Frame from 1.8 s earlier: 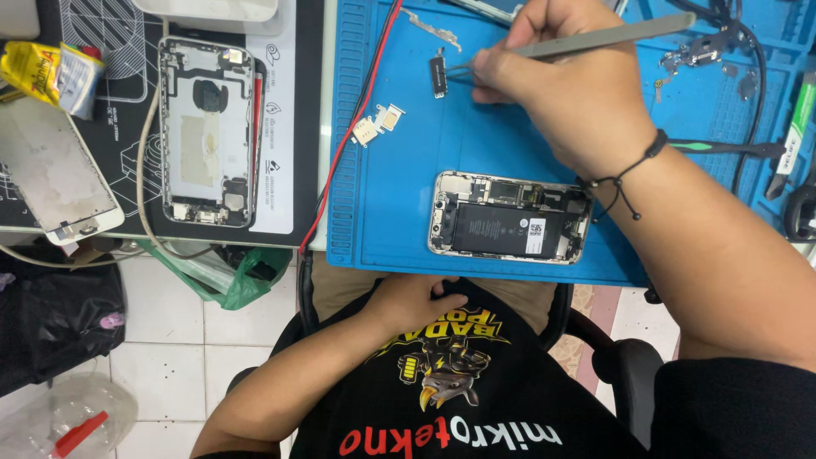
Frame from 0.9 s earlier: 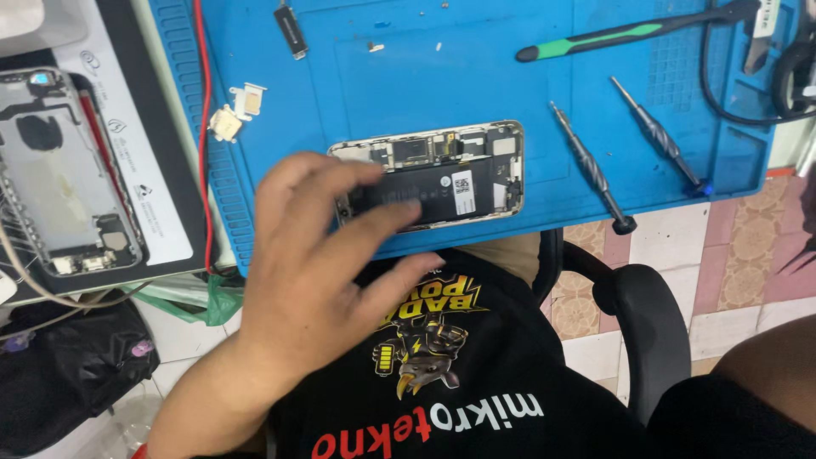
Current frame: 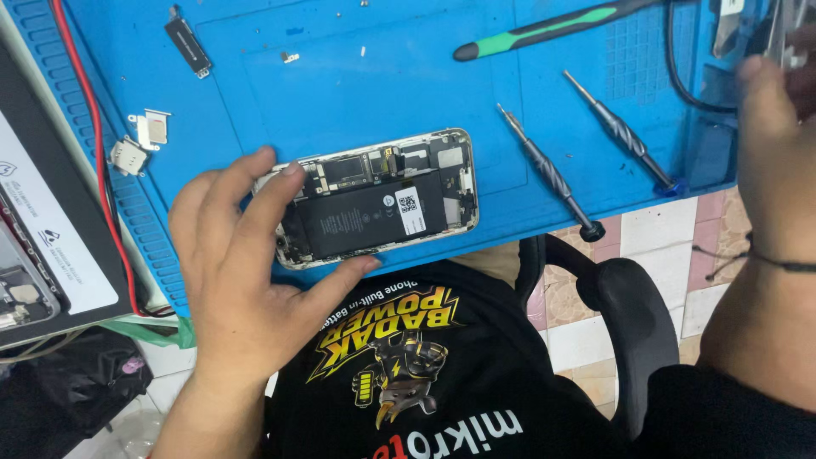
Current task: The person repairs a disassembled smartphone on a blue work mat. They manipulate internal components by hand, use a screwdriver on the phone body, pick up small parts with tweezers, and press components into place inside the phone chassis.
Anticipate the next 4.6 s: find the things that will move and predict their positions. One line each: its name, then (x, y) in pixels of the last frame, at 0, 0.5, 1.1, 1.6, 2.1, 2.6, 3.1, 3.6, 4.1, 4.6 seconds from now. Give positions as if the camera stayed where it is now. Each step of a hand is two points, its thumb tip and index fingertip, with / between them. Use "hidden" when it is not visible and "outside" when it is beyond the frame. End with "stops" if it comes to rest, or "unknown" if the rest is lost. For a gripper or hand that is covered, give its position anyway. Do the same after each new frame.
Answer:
metal tweezers: (777, 36) (751, 47) (705, 67) stops
gray precision screwdriver with black cap: (547, 171) (547, 171) (547, 171) (654, 138) (631, 243) (575, 244) (512, 255) (532, 246) (540, 241) (619, 240)
left hand: (364, 263)/(292, 173) (362, 258)/(293, 175) (362, 257)/(293, 170) (355, 259)/(292, 174) (359, 260)/(296, 177) (355, 260)/(294, 177) (354, 258)/(292, 178) (345, 266)/(284, 184) (341, 271)/(283, 195) (368, 307)/(346, 244)
right hand: (759, 102)/(766, 92) (751, 92)/(735, 110) (569, 209)/(594, 179) (666, 172)/(674, 146) (665, 258)/(664, 240) (606, 272)/(599, 232) (532, 317)/(497, 270) (552, 306)/(533, 242) (548, 289)/(528, 242) (647, 269)/(652, 253)

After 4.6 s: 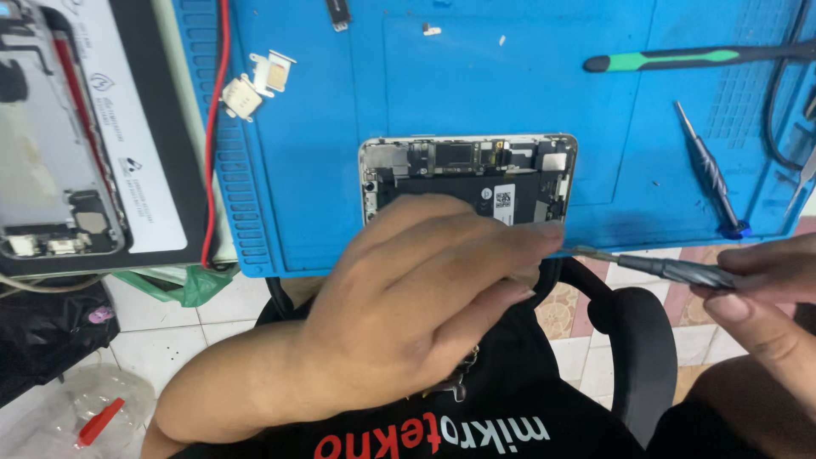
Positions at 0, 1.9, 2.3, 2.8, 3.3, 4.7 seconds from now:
gray precision screwdriver with black cap: (676, 270) (708, 230) (685, 244) (664, 256) (675, 253) (609, 212)
left hand: (522, 297)/(548, 232) (447, 15)/outside (543, 304)/(577, 230) (534, 310)/(543, 238) (527, 305)/(534, 233) (537, 297)/(538, 230)
right hand: (714, 303)/(718, 288) (761, 261)/(762, 257) (725, 291)/(729, 267) (699, 304)/(724, 262) (706, 261)/(724, 248) (607, 244)/(635, 221)

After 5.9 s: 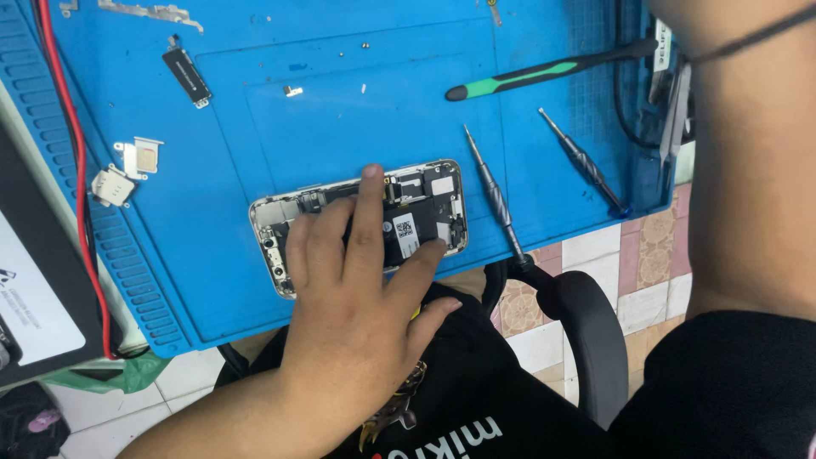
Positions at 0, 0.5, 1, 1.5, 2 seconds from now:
left hand: (452, 315)/(434, 253) (467, 284)/(451, 239) (458, 256)/(450, 245) (453, 253)/(449, 249) (448, 257)/(437, 231)

